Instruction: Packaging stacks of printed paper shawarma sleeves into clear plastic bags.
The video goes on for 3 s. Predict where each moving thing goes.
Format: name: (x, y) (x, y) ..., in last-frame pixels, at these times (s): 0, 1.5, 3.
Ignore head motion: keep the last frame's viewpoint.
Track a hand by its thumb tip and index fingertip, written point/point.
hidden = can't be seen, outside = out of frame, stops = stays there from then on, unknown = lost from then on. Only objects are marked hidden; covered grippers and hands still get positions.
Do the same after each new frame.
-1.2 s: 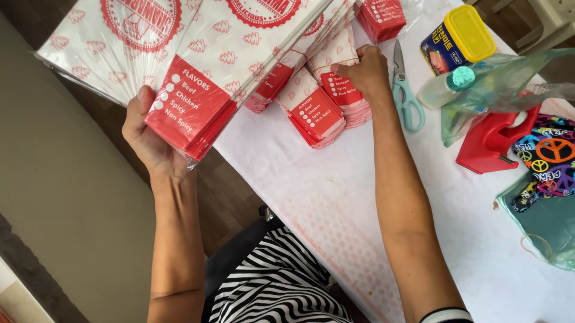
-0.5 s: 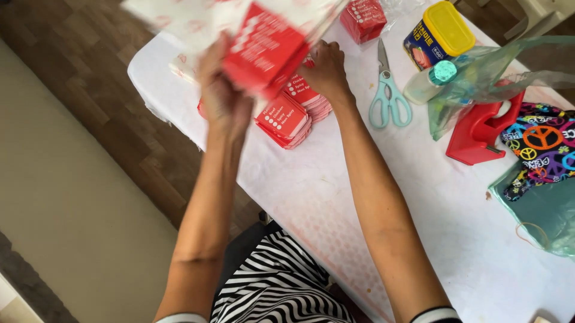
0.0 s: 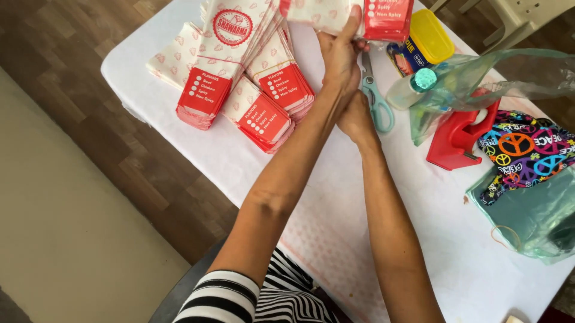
stack of red and white shawarma sleeves: (223, 49) (208, 99) (415, 319)
left hand: (357, 11)/(339, 13) (228, 98)/(190, 76) (294, 298)/(319, 249)
right hand: (333, 97)/(334, 100) (383, 200)/(380, 188) (463, 280)/(459, 281)

